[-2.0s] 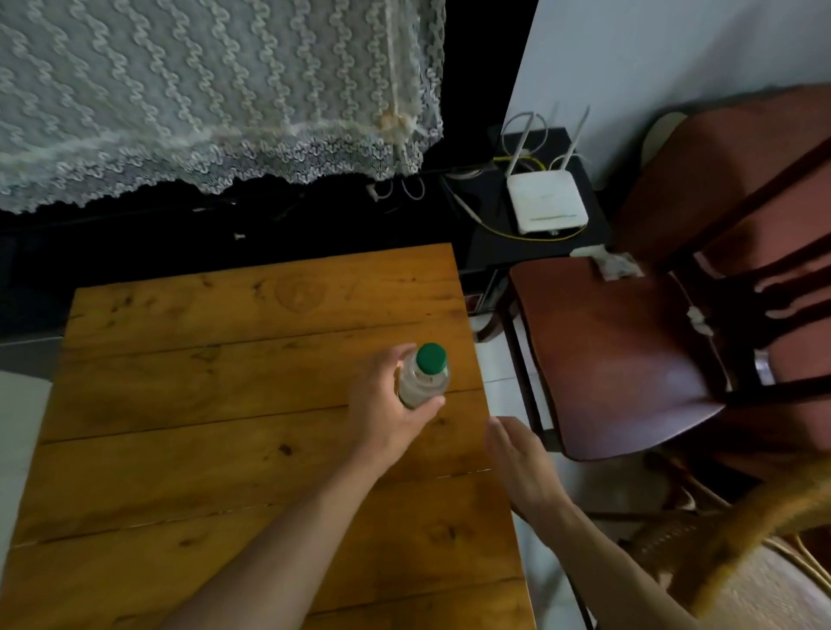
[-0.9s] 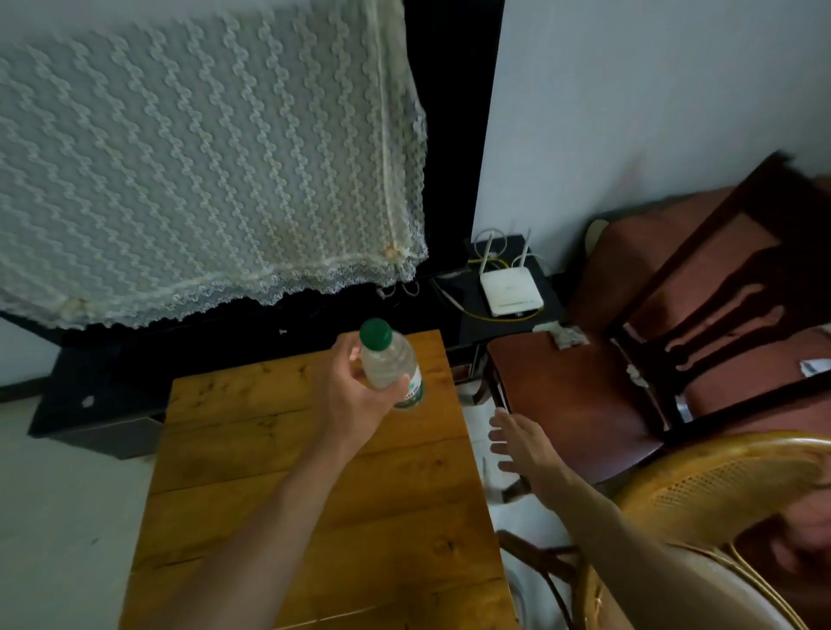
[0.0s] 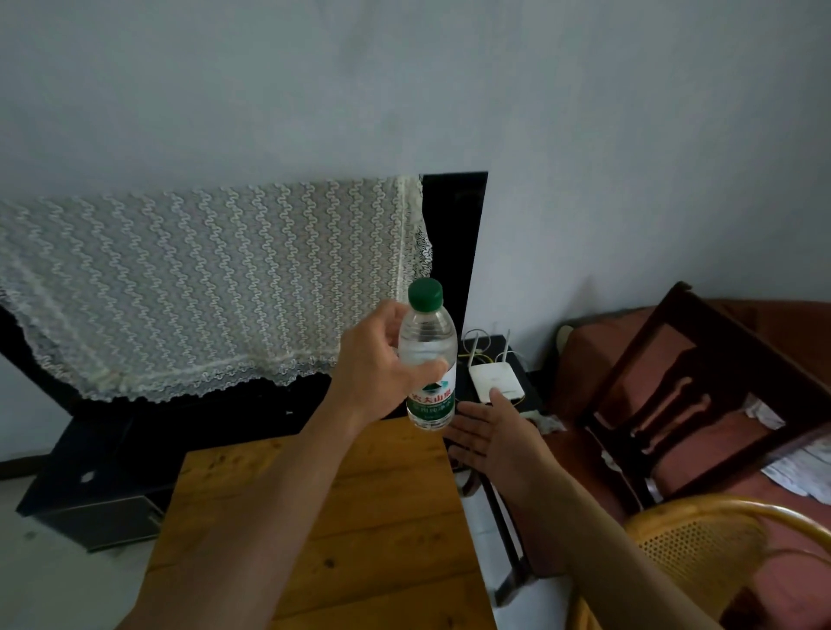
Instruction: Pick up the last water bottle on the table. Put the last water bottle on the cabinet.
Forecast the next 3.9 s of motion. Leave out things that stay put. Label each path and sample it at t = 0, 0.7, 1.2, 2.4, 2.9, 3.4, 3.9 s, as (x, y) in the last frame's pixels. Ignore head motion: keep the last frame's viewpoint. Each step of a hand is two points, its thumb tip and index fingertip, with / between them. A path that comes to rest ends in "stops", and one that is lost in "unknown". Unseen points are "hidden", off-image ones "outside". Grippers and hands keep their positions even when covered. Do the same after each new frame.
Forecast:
clear water bottle with green cap: (427, 357) (416, 377) (456, 448) hidden hidden hidden hidden
left hand: (445, 363)/(425, 327) (439, 380)/(410, 338) (486, 456)/(443, 418) unknown
right hand: (489, 394)/(459, 411) (495, 408)/(454, 432) (505, 441)/(461, 481) unknown

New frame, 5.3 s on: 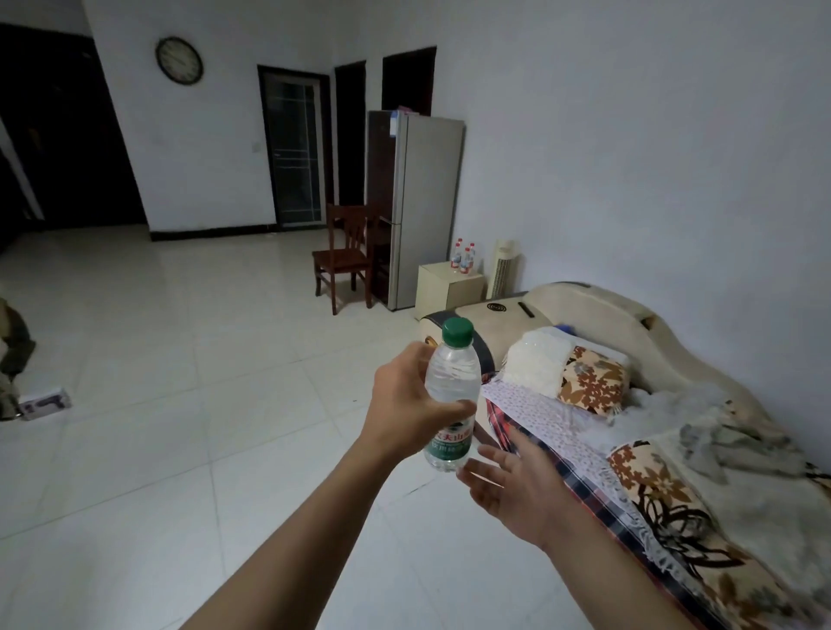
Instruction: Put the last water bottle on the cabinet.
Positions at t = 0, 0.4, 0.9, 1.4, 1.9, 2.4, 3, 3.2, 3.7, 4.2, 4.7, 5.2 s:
clear water bottle with green cap: (452, 395) (384, 335) (394, 274) (361, 239) (348, 221) (366, 205) (353, 192) (349, 191) (366, 187) (389, 183) (401, 182) (420, 185)
left hand: (476, 400)/(450, 354) (402, 339)/(383, 308) (405, 277)/(393, 257) (370, 243)/(362, 226) (354, 223)/(348, 211) (372, 207)/(367, 196) (357, 194)/(354, 186) (353, 193)/(350, 185) (369, 190)/(368, 182) (392, 186)/(391, 179) (403, 183)/(404, 179) (422, 187)/(424, 182)
right hand: (501, 425)/(472, 452) (437, 371)/(412, 392) (427, 309)/(406, 323) (398, 266)/(382, 281) (378, 245)/(365, 257) (389, 227)/(376, 237) (374, 211)/(366, 221) (370, 210)/(362, 220) (382, 206)/(373, 212) (404, 201)/(396, 208) (415, 197)/(408, 204) (433, 198)/(427, 205)

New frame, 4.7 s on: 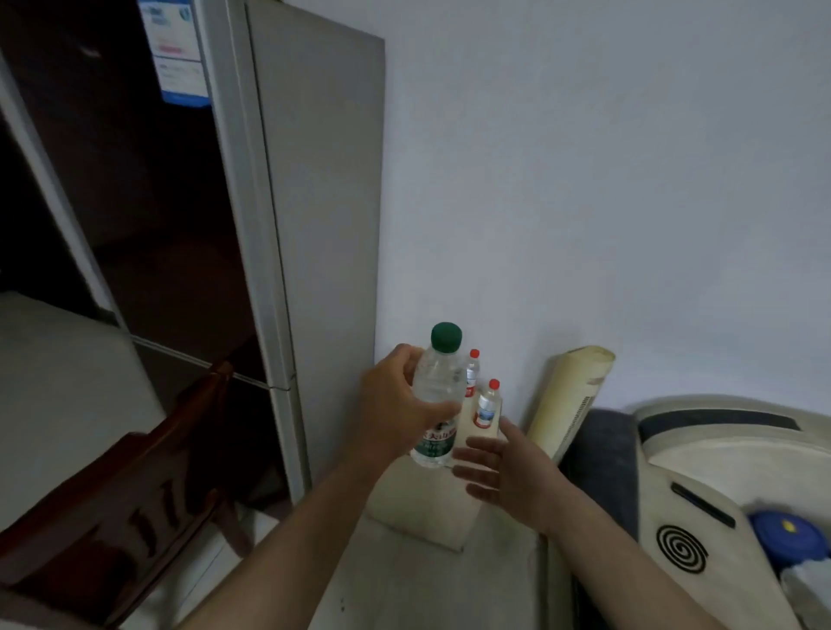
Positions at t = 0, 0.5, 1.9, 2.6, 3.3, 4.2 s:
clear water bottle with green cap: (438, 395) (443, 326) (461, 259) (441, 296) (421, 348) (425, 372)
left hand: (464, 403)/(434, 364) (460, 335)/(445, 305) (468, 266)/(463, 246) (448, 302)/(440, 286) (428, 357)/(423, 340) (433, 377)/(425, 365)
right hand: (495, 420)/(462, 448) (487, 351)/(461, 373) (489, 286)/(469, 301) (466, 322)/(471, 327) (443, 382)/(451, 384) (443, 408)/(453, 410)

